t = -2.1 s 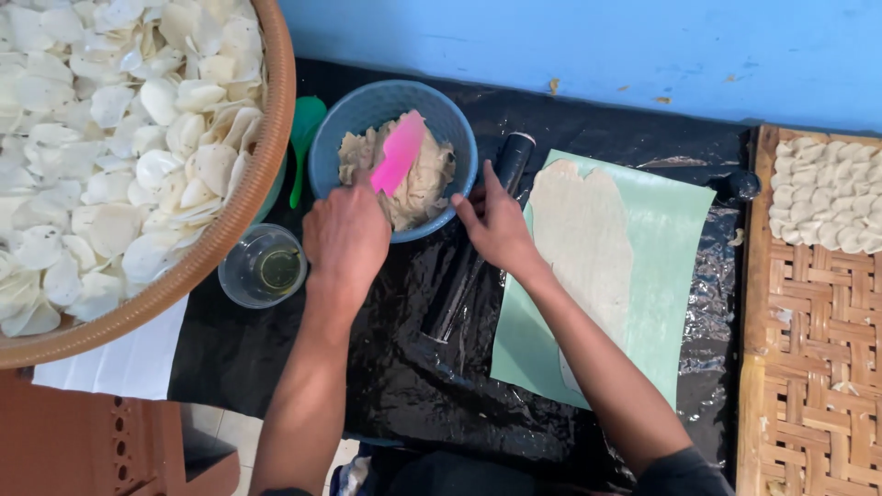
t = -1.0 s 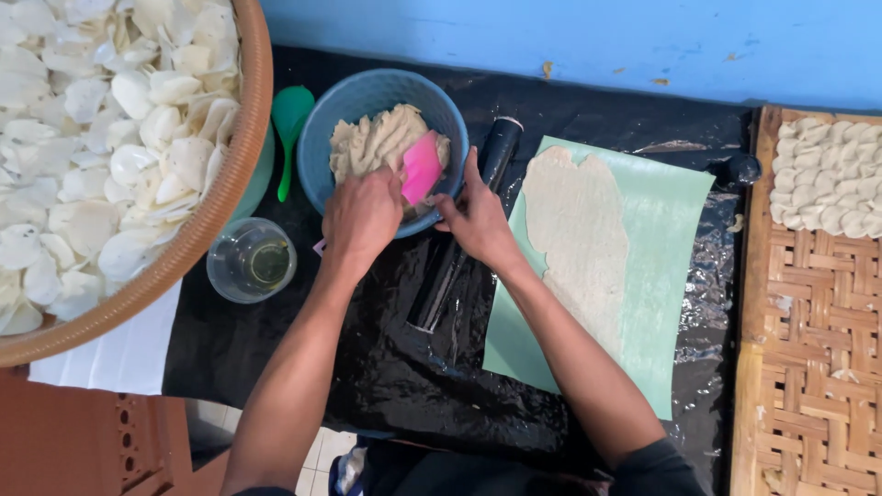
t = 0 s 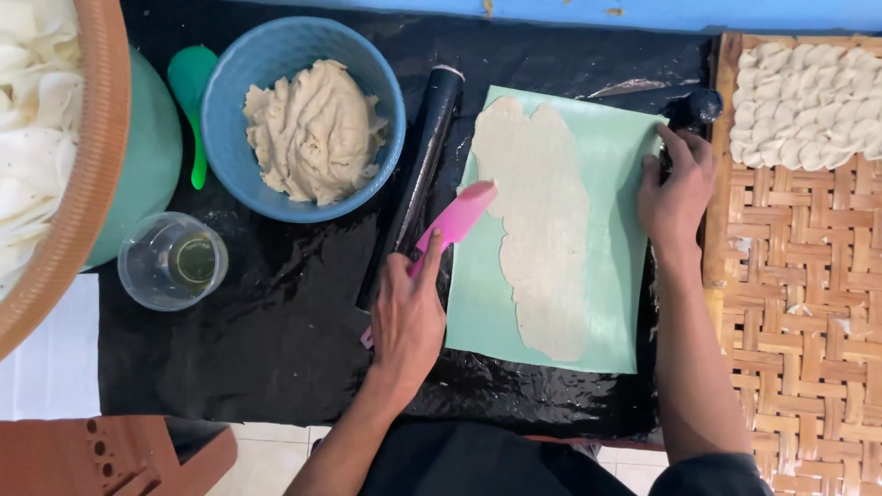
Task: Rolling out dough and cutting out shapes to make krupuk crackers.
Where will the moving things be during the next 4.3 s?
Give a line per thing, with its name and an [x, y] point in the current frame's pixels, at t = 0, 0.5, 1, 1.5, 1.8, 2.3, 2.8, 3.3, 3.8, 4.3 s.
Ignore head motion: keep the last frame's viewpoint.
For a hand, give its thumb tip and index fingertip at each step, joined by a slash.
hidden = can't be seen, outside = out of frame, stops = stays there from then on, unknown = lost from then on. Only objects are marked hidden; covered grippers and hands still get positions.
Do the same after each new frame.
pink spatula: [438, 240] [434, 252] [439, 250] [445, 244] [450, 245] [451, 250] [311, 160] stops
black rolling pin: [411, 190] [411, 190] [411, 190] [411, 190] [411, 190] [411, 190] [411, 190] [469, 194] [513, 211] [533, 195]
small dough lump: [485, 189] [484, 201] [488, 217] stops
left hand: [426, 280]/[432, 229] [421, 297]/[441, 240] [425, 293]/[429, 246] [436, 282]/[432, 239] [447, 289]/[451, 234] [437, 309]/[455, 240] [363, 221]/[349, 224] [432, 260]/[416, 213] [440, 228]/[472, 192] [500, 172]/[489, 123]
right hand: [652, 162]/[660, 129] [654, 154]/[646, 117] [648, 150]/[652, 117] [645, 153]/[650, 120] [643, 154]/[649, 119] [643, 154]/[649, 118] [647, 157]/[647, 120] [638, 163]/[635, 125] [555, 209]/[555, 171] [580, 150]/[610, 103]

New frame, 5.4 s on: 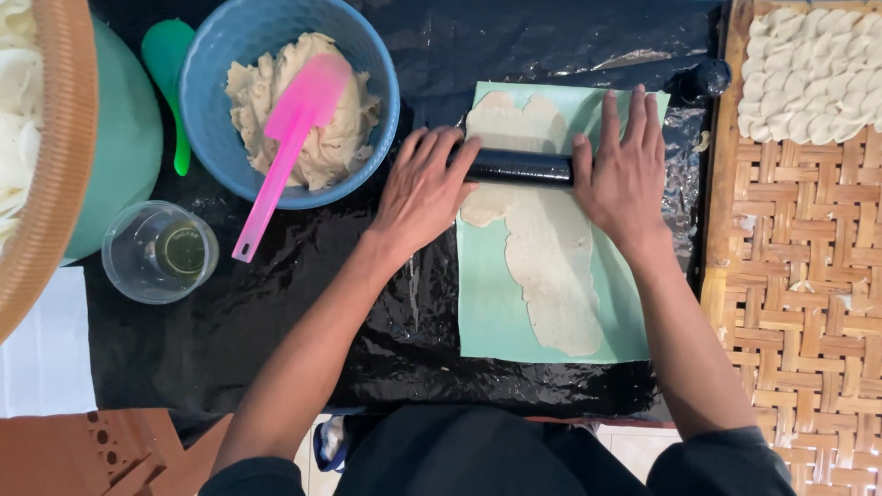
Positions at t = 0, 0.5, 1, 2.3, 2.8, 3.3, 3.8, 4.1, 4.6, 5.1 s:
black rolling pin: [526, 168] [532, 198] [531, 231] [536, 244] [547, 264] [550, 266] [566, 209] [544, 198] [538, 198] [543, 215]
left hand: [473, 189]/[473, 139] [463, 256]/[465, 187] [446, 232]/[448, 205] [503, 324]/[467, 240] [474, 292]/[467, 248] [480, 322]/[484, 283] [446, 223]/[477, 195] [483, 218]/[489, 181] [477, 167]/[464, 169] [496, 199]/[473, 143]
right hand: [580, 139]/[613, 95] [572, 215]/[614, 164] [580, 259]/[590, 217] [583, 269]/[619, 223] [540, 385]/[571, 299] [534, 372]/[545, 301] [541, 340]/[585, 238] [585, 167]/[624, 120] [589, 168]/[613, 125] [595, 201]/[631, 152]

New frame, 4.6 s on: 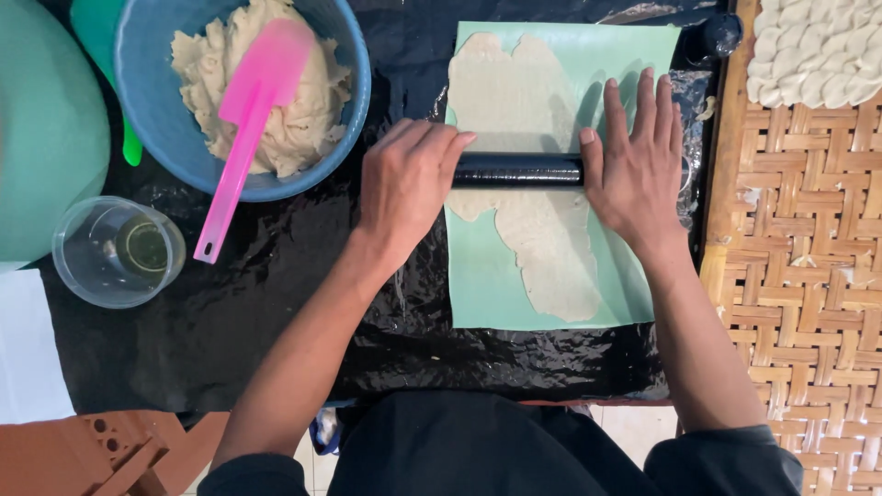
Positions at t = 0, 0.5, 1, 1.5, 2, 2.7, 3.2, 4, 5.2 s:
black rolling pin: [535, 169] [540, 187] [553, 229] [546, 263] [543, 175] [539, 283] [547, 198] [515, 225] [518, 211]
light green plastic sheet: [555, 190] [555, 190] [555, 190] [555, 190] [555, 190] [555, 190] [530, 190] [514, 158] [514, 158]
flattened dough sheet: [524, 193] [524, 193] [524, 193] [524, 193] [524, 193] [524, 193] [501, 182] [481, 146] [481, 146]
left hand: [467, 139]/[453, 142] [489, 173]/[461, 112] [482, 283]/[472, 228] [484, 287]/[495, 252] [508, 208]/[492, 156] [494, 307]/[490, 260] [483, 229]/[480, 183] [476, 268]/[442, 204] [450, 236]/[436, 195]
right hand: [589, 134]/[615, 83] [596, 169]/[636, 113] [595, 267]/[626, 216] [616, 269]/[631, 238] [602, 138]/[617, 96] [610, 316]/[626, 271] [580, 329]/[609, 299] [545, 214]/[572, 154] [551, 240]/[548, 220]

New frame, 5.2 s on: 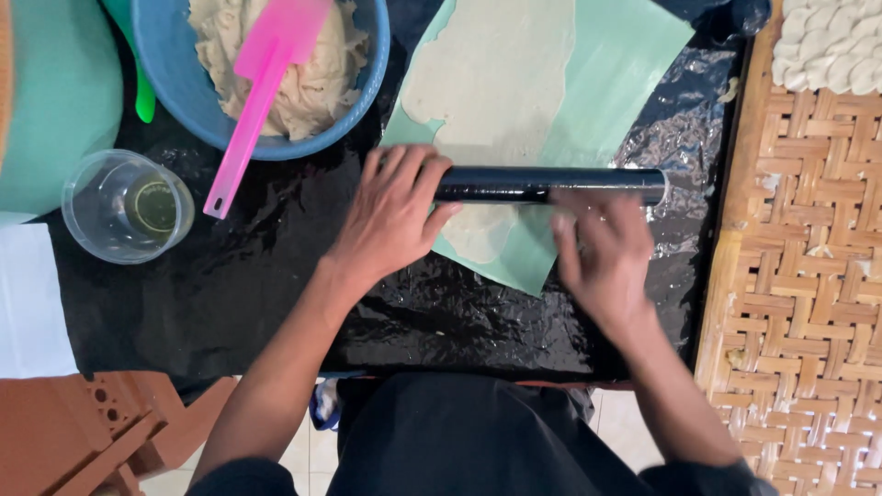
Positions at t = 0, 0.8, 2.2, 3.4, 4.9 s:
pink spatula: [265, 90] [265, 90] [265, 90] [265, 90] [209, 48]
black rolling pin: [526, 185] [510, 253] [484, 245] [403, 68] [426, 97]
light green plastic sheet: [526, 121] [526, 121] [526, 121] [526, 119] [599, 140]
left hand: [456, 208]/[443, 165] [453, 317]/[439, 246] [439, 299]/[424, 213] [394, 202]/[348, 174] [184, 89]/[168, 90]
right hand: [559, 217]/[558, 195] [539, 309]/[567, 264] [508, 313]/[531, 268] [558, 267]/[570, 244] [420, 156]/[447, 98]

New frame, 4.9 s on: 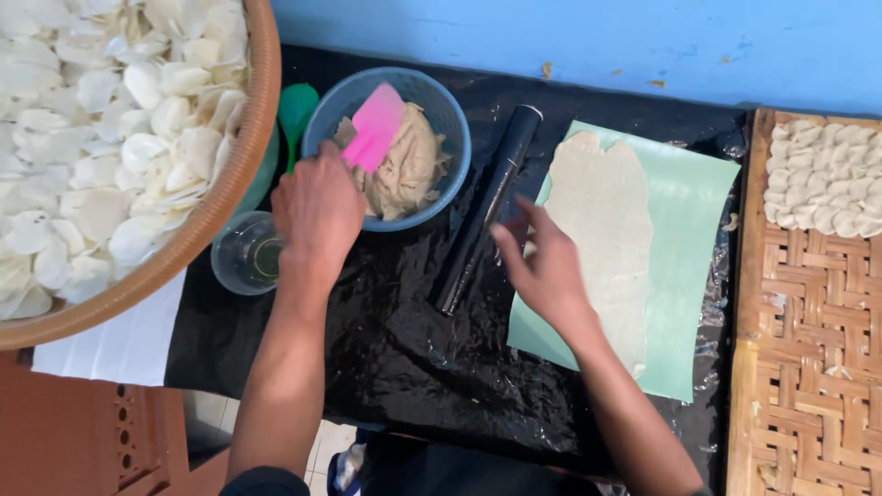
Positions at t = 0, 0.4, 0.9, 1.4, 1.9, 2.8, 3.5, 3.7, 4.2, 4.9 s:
pink spatula: [362, 146] [386, 135] [399, 123] [397, 137] [429, 164] [512, 278] [521, 267] [522, 259] [515, 249] [512, 260]
blue plastic bowl of dough: [387, 149] [387, 149] [394, 137] [396, 137] [396, 142] [416, 131] stops
small dough lump: hidden hidden hidden [446, 91] [515, 82] [612, 239] [641, 249] [643, 245] [628, 237] [637, 240]
left hand: [347, 166]/[333, 166] [360, 125]/[353, 132] [389, 114]/[376, 132] [380, 132]/[374, 147] [410, 175]/[407, 196] [481, 302]/[530, 269] [491, 279]/[544, 268] [489, 265]/[548, 259] [492, 258]/[535, 250] [484, 277]/[535, 255]
right hand: [497, 232]/[519, 197] [444, 188]/[480, 151] [440, 192]/[482, 154] [439, 184]/[484, 153] [444, 181]/[478, 154] [579, 350]/[570, 326] [573, 348]/[565, 324] stops

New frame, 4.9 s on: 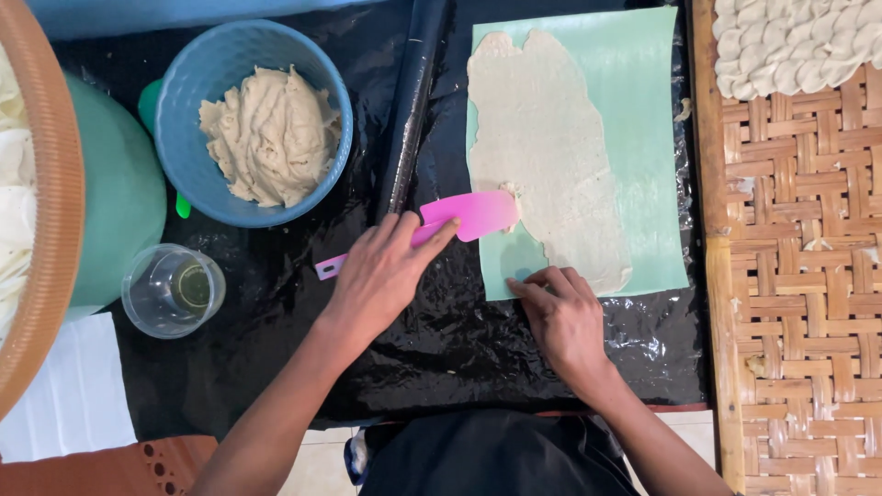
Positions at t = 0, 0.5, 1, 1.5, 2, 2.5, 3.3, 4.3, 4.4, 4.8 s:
pink spatula: [433, 226] [391, 173] [260, 149] stops
black rolling pin: [412, 110] [412, 110] [412, 110] [511, 127] [528, 219] [536, 182] [530, 219] [541, 193] [535, 201] [540, 244]
small dough lump: [511, 204] [493, 222] stops
left hand: [407, 255]/[454, 214] [376, 233]/[396, 168] [391, 199]/[373, 168] [443, 225]/[407, 176] [463, 246]/[475, 198] [507, 148]/[481, 84] [459, 221]/[472, 190] [502, 206]/[477, 142] [490, 228]/[476, 165] [464, 257]/[477, 224]
right hand: [523, 299]/[511, 280] [522, 302]/[510, 283] [522, 307]/[509, 286] [518, 322]/[516, 298] [554, 233]/[565, 190] [573, 131]/[597, 87] [573, 219]/[604, 167] [600, 196]/[641, 144] [593, 215]/[637, 162] [560, 294]/[603, 239]

